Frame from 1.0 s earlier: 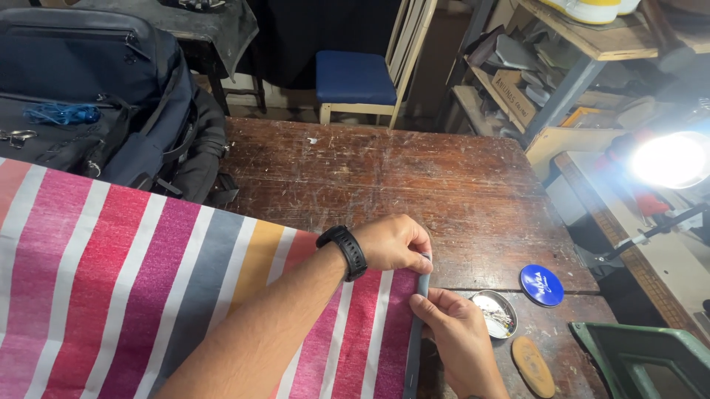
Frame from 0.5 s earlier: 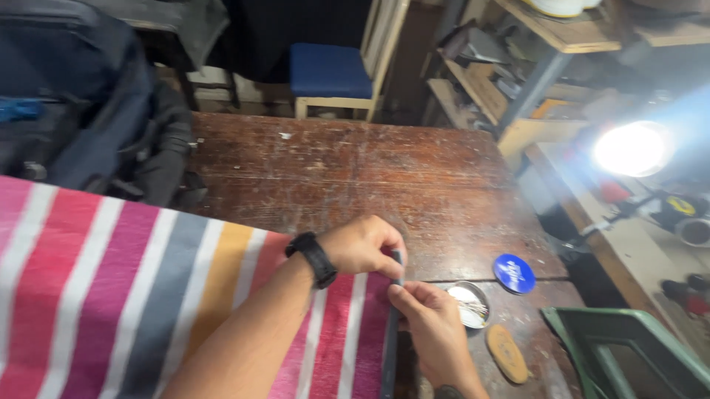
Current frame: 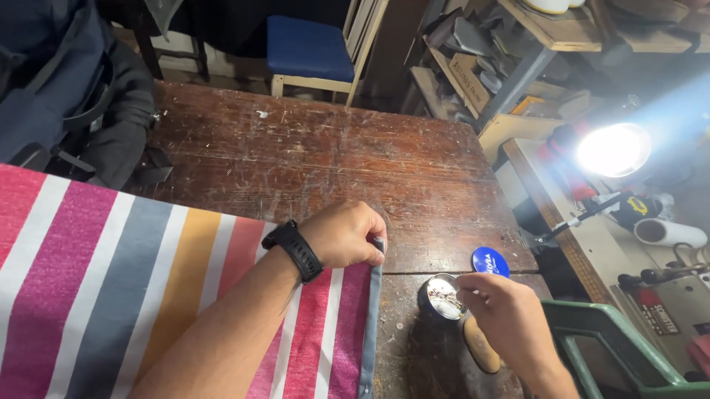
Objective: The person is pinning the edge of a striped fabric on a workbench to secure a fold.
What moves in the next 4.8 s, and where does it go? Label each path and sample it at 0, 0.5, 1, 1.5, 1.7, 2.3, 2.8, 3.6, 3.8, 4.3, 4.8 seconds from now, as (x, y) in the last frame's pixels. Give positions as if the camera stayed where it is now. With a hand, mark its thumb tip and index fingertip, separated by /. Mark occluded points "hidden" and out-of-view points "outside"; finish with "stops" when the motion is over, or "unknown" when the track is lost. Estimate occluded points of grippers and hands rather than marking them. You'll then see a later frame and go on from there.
small sewing pin: hidden hidden hidden hidden (402, 286) (389, 280) (381, 284) (383, 289) (382, 289) (389, 289) (391, 287)
left hand: (381, 264)/(377, 259) (380, 264)/(376, 259) (384, 264)/(381, 259) (383, 260)/(380, 256) (386, 260)/(381, 257) (387, 260)/(383, 254) (387, 264)/(385, 259) (390, 264)/(389, 268) (387, 266)/(398, 268) (394, 276)/(402, 270) (391, 266)/(398, 252)
right hand: (459, 295)/(457, 287) (446, 303)/(439, 305) (455, 293)/(456, 298) (447, 296)/(445, 282) (407, 291)/(408, 281) (396, 289)/(396, 279) (380, 289)/(388, 287) (380, 291)/(386, 289) (378, 289)/(384, 287) (381, 289)/(389, 286) (389, 295)/(393, 282)

